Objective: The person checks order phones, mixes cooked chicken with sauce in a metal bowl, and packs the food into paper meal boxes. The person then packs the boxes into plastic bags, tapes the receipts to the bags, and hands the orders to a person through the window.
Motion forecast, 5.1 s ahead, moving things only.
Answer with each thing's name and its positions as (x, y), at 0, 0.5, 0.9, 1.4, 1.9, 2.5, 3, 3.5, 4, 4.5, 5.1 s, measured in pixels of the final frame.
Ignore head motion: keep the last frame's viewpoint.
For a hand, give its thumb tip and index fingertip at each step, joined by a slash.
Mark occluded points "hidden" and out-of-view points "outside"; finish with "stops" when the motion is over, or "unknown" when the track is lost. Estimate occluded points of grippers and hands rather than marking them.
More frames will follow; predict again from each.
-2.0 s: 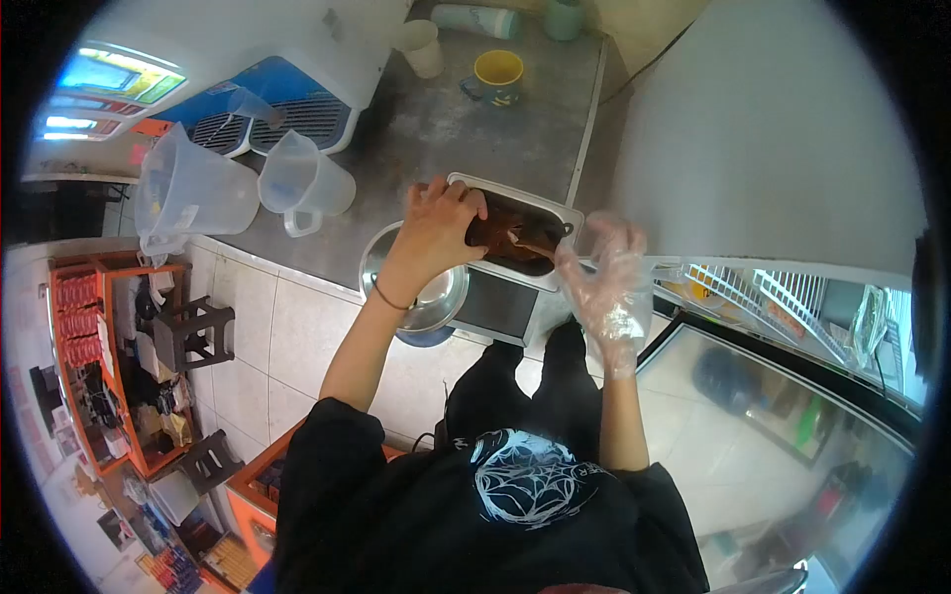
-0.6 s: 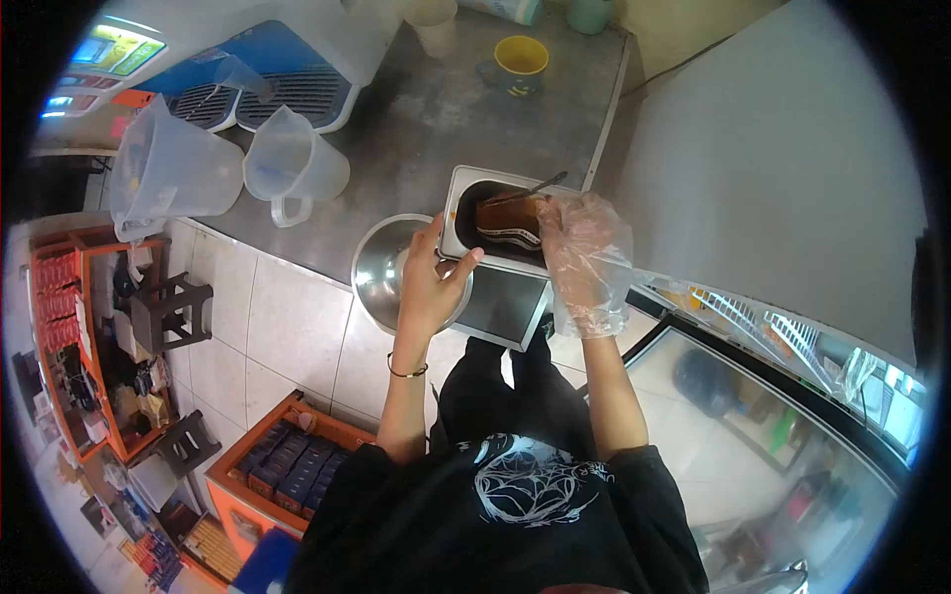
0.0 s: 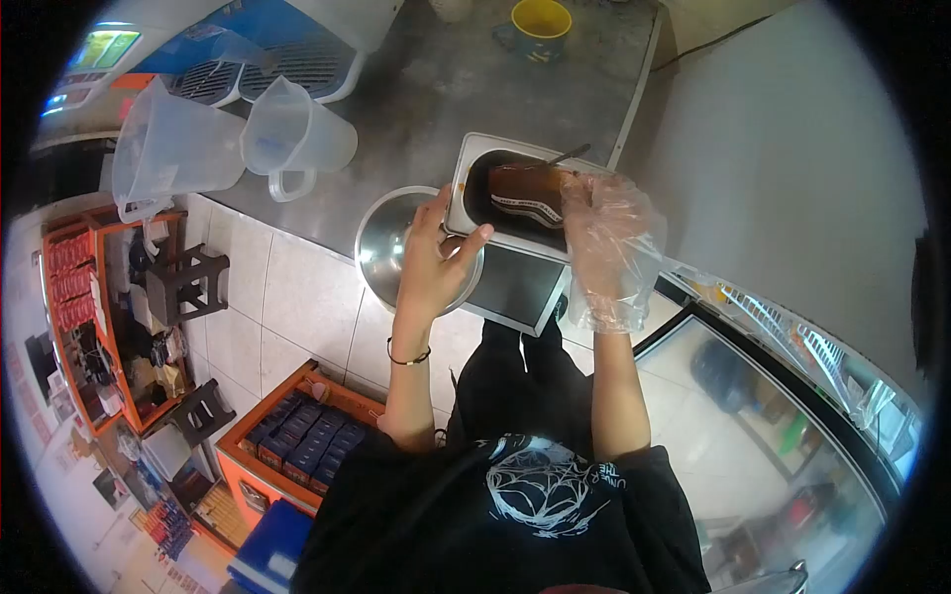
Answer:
rectangular steel sauce pan: (523, 195) (524, 198) (543, 201) (543, 201) (543, 201) (540, 202) (500, 178) (217, 326) (180, 443) (229, 518) (216, 532)
round steel mixing bowl: (412, 249) (412, 249) (412, 249) (412, 249) (412, 249) (423, 249) (319, 430) (215, 466) (253, 522) (274, 537) (274, 537)
opened plastic sauce pouch: (528, 192) (526, 192) (555, 206) (555, 206) (555, 206) (555, 206) (555, 206) (555, 206) (555, 206) (555, 206) hidden
glass refrigerator door: (758, 438) (758, 438) (758, 438) (756, 492) (777, 493) (834, 444) hidden hidden hidden hidden hidden
left hand: (488, 227)/(454, 187) (488, 228)/(451, 188) (468, 295)/(442, 265) (377, 288)/(333, 274) (545, 328)/(546, 331) (388, 281)/(372, 259) (326, 457)/(315, 446) (231, 475)/(230, 474) (255, 525)/(261, 528) (265, 545)/(275, 545) (203, 505)/(209, 504)
right hand: (574, 181)/(582, 182) (582, 185)/(588, 191) (633, 332)/(650, 311) (616, 478)/(623, 472) (582, 425)/(603, 421) (611, 250)/(636, 220) (419, 231)/(425, 218) (204, 335)/(209, 326) (169, 429)/(171, 426) (230, 502)/(229, 502) (204, 507)/(209, 509)

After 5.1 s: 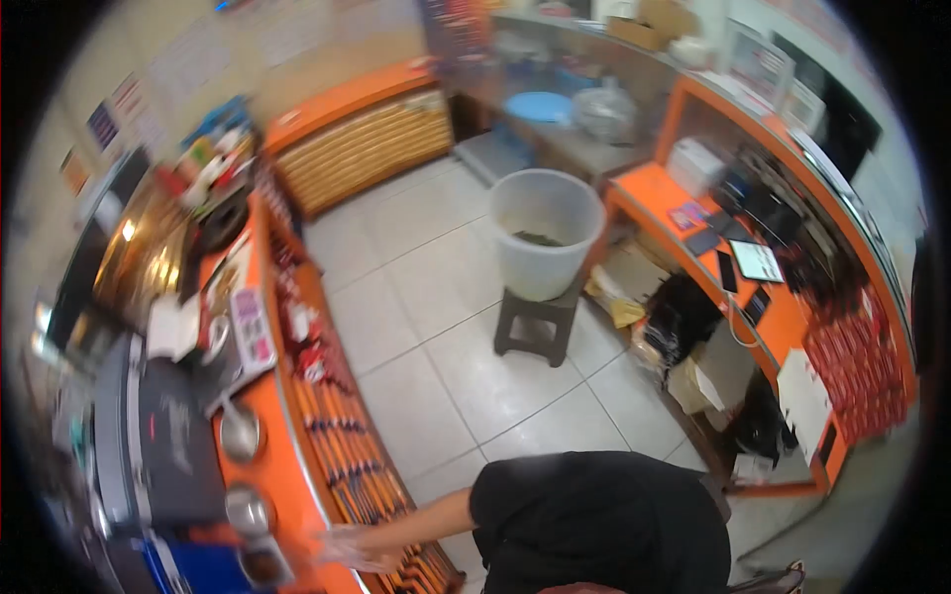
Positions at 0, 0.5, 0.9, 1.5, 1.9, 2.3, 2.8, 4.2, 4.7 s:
left hand: (333, 586)/(332, 583) (521, 265)/(527, 280) (734, 256)/(738, 251) (756, 300)/(761, 297) (759, 297)/(762, 294) (758, 302)/(760, 299) (758, 304)/(760, 300) (721, 223)/(723, 208) (705, 232)/(714, 214)
right hand: (329, 542)/(320, 543) (678, 349)/(672, 347) (681, 471)/(675, 473) (698, 416)/(696, 418) (697, 395)/(695, 399) (690, 392)/(689, 397) (694, 388)/(694, 393) (708, 373)/(705, 380) (713, 373)/(708, 376)

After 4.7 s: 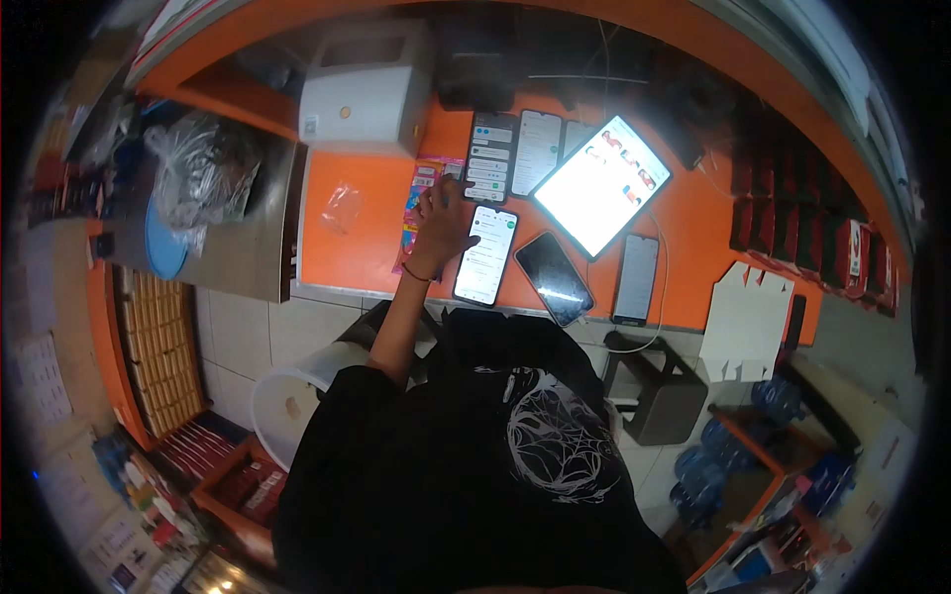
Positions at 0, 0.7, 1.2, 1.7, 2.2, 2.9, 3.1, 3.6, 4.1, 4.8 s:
round steel mixing bowl: hidden outside outside outside outside (277, 585) (269, 572) (280, 576) stops
chopped cooked chicken: hidden hidden (277, 563) (277, 563) (277, 563) (273, 563) (275, 564) (268, 581) (278, 568) (279, 575)
left hand: (473, 237)/(465, 184) (447, 482)/(450, 473) outside outside outside (284, 593)/(293, 592) (274, 574)/(282, 575) stops
right hand: (601, 403)/(599, 395) (523, 365)/(522, 359) (411, 526)/(407, 520) outside outside (277, 569)/(280, 571) (280, 568)/(281, 569) (269, 583)/(272, 585) (279, 559)/(280, 559) (264, 583)/(269, 583)

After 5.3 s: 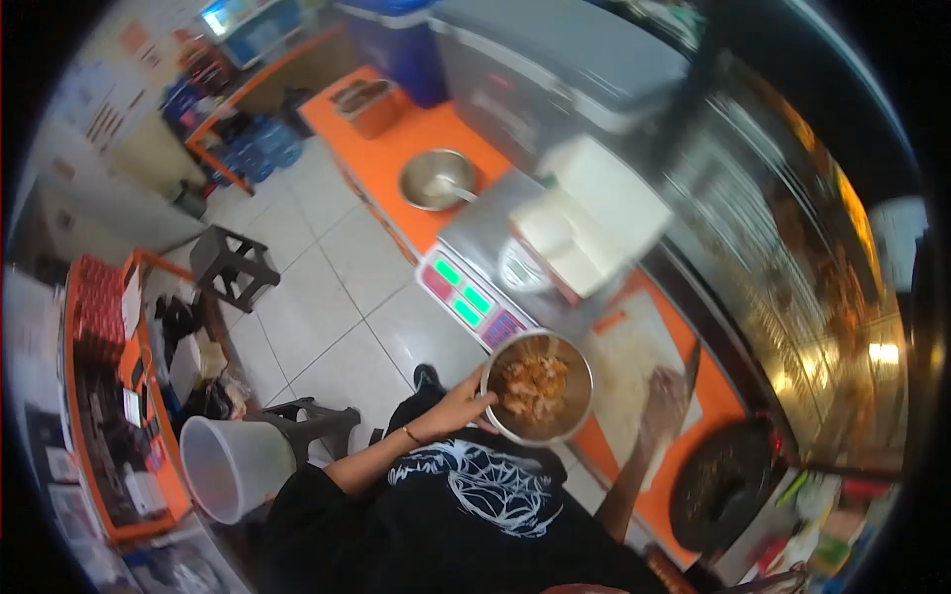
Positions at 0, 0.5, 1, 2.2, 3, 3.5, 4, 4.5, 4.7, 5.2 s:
round steel mixing bowl: (536, 388) (357, 214) (375, 142) stops
small sauce ladle: hidden hidden hidden (380, 101) (378, 102) (378, 102) (356, 107) (355, 129) (361, 130) (391, 122)
chopped cooked chicken: (533, 386) (359, 224) (376, 147) stops
left hand: (496, 398)/(497, 362) (325, 229)/(335, 213) (352, 140)/(360, 136) (342, 88)/(351, 91) (339, 84)/(343, 76) (329, 92)/(333, 87) (330, 111)/(333, 111) (342, 124)/(347, 126) (342, 126)/(347, 128) (334, 106)/(340, 104)
right hand: (657, 378)/(660, 373) (352, 203)/(352, 183) (365, 97)/(366, 92) (395, 93)/(394, 95) (394, 99)/(394, 100) (391, 100)/(390, 104) (339, 115)/(345, 112) (327, 139)/(333, 129) (343, 139)/(347, 132) (392, 126)/(398, 127)

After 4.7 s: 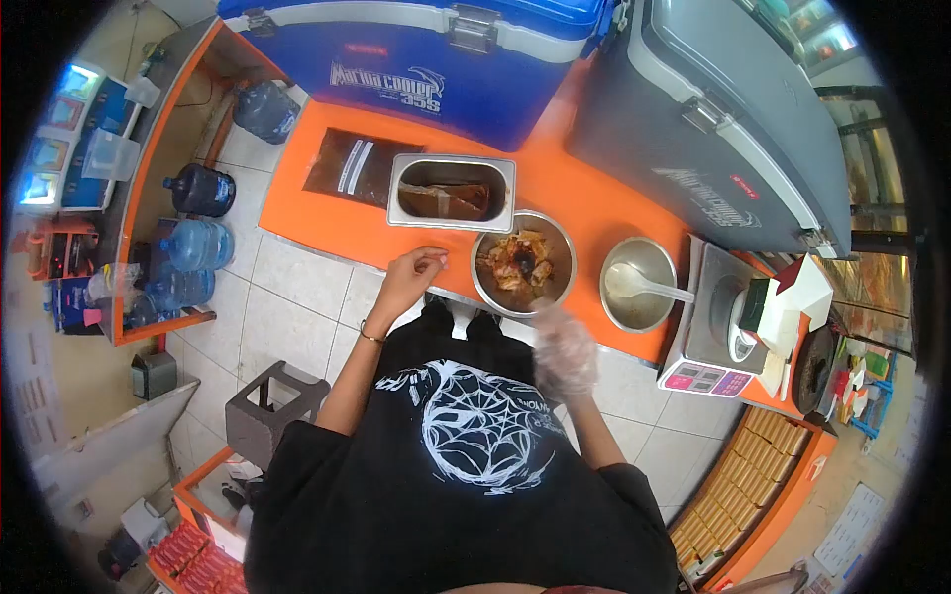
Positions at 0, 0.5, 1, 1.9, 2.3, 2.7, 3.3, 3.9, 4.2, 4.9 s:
small sauce ladle: (530, 279) (582, 247) (537, 196) (521, 194) (546, 200) (526, 285) (577, 234) (451, 196) (464, 200) (464, 200)
left hand: (440, 262)/(441, 255) (388, 229)/(386, 216) (371, 215)/(374, 202) (386, 209)/(385, 198) (384, 216)/(384, 205) (361, 244)/(362, 232) (352, 299)/(350, 287) (211, 349)/(214, 345) (177, 216)/(182, 212) (217, 126)/(213, 133)
right hand: (544, 326)/(542, 310) (621, 275)/(620, 268) (621, 194)/(609, 194) (560, 189)/(566, 192) (628, 217)/(614, 216) (537, 343)/(533, 323) (651, 255)/(641, 252) (433, 205)/(444, 188) (323, 200)/(366, 176) (244, 12)/(250, 7)

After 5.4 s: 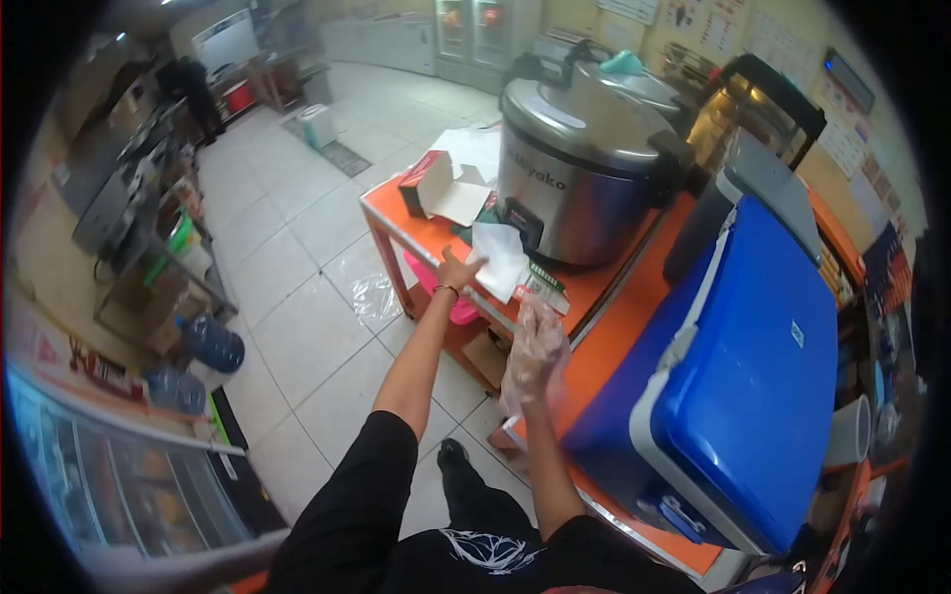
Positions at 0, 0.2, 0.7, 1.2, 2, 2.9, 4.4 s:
chopped cooked chicken: (779, 386) (779, 386) (779, 386) (779, 386) (775, 387) (757, 371) (758, 361)
paper meal box with white liner: (513, 267) (510, 243) outside outside (821, 462) (808, 391) (822, 380)
left hand: (482, 260)/(448, 252) (483, 287)/(469, 267) (409, 496)/(407, 473) outside/(649, 580) (768, 489)/(761, 478) (785, 431)/(771, 434) (787, 418)/(774, 423)
right hand: (527, 324)/(533, 307) (498, 283)/(499, 270) (449, 526)/(442, 506) (766, 593)/(762, 588) (796, 398)/(792, 381) (776, 365)/(766, 361) (779, 356)/(771, 360)

